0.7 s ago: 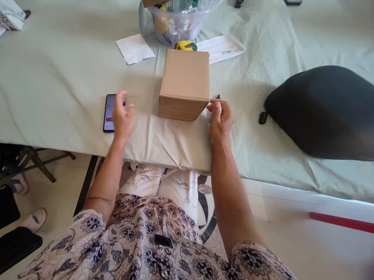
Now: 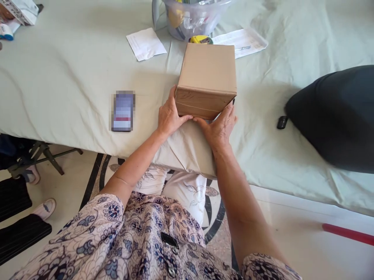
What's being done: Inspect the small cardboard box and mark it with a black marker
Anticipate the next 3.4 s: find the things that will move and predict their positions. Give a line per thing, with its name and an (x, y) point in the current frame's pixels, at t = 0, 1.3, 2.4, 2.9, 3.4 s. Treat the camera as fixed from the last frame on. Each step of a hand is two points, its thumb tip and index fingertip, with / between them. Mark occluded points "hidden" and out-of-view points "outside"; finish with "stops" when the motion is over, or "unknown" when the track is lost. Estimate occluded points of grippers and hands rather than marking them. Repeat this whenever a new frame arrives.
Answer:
small cardboard box: (206, 80) (211, 80) (217, 65) (232, 62) (230, 62)
left hand: (191, 116)/(176, 86) (183, 112)/(180, 100) (181, 102)/(175, 82) (188, 107)/(183, 87) (189, 110)/(176, 83)
right hand: (194, 116)/(220, 99) (232, 103)/(230, 93) (213, 110)/(228, 92) (202, 112)/(232, 93) (204, 111)/(227, 94)

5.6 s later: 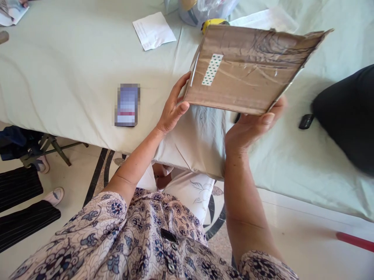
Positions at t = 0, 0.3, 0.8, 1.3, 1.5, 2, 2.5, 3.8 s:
small cardboard box: (248, 68) (234, 75) (229, 77) (234, 60) (234, 58) (242, 50) (245, 48) (237, 63)
left hand: (182, 105)/(193, 74) (190, 101)/(188, 73) (206, 118)/(190, 79) (194, 114)/(189, 77) (196, 116)/(190, 76) (187, 101)/(183, 78) (196, 107)/(165, 67) (187, 99)/(179, 72)
right hand: (272, 115)/(262, 90) (251, 117)/(259, 89) (205, 112)/(248, 90) (261, 100)/(239, 111) (249, 101)/(237, 110) (222, 107)/(248, 87) (212, 108)/(232, 88) (276, 92)/(259, 106)

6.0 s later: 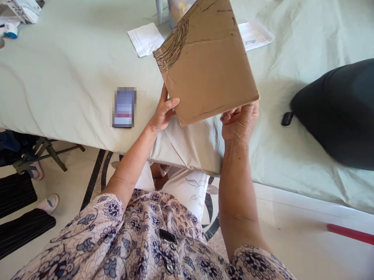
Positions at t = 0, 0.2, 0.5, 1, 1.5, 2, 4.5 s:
small cardboard box: (207, 64) (206, 66) (211, 68) (205, 68) (211, 71) (208, 69) (215, 75)
left hand: (174, 96)/(176, 78) (171, 87)/(184, 86) (170, 85)/(186, 86) (163, 83)/(185, 86) (174, 88)/(178, 79) (194, 105)/(185, 81) unknown
right hand: (254, 93)/(239, 99) (241, 96)/(230, 106) (251, 100)/(220, 100) (196, 114)/(203, 105) (203, 109)/(215, 103) (201, 111)/(215, 102) (257, 101)/(256, 89)

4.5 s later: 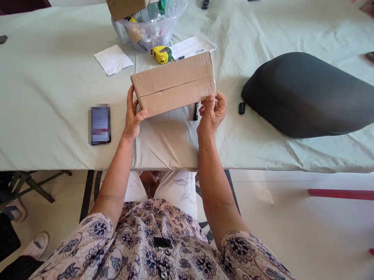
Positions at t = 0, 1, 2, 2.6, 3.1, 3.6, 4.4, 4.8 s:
small cardboard box: (174, 85) (174, 68) (170, 73) (180, 72) (170, 94) (164, 94) (166, 90) (165, 88)
right hand: (211, 100)/(209, 91) (183, 106)/(200, 81) (216, 101)/(211, 84) (223, 100)/(216, 81) (191, 111)/(201, 86) (188, 112)/(188, 100) (170, 114)/(183, 100) (171, 115)/(180, 100)

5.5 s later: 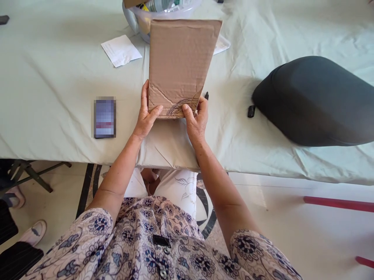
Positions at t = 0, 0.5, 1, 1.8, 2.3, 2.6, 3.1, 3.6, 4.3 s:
small cardboard box: (181, 68) (182, 66) (182, 66) (178, 65) (180, 61) (181, 60) (182, 61) (180, 60) (175, 60)
black marker: (206, 97) (206, 97) (206, 97) (219, 92) (205, 106) (195, 117) (216, 111) (211, 104) (202, 100)
right hand: (185, 105)/(190, 96) (183, 104)/(190, 94) (177, 107)/(192, 93) (206, 103)/(211, 89) unknown

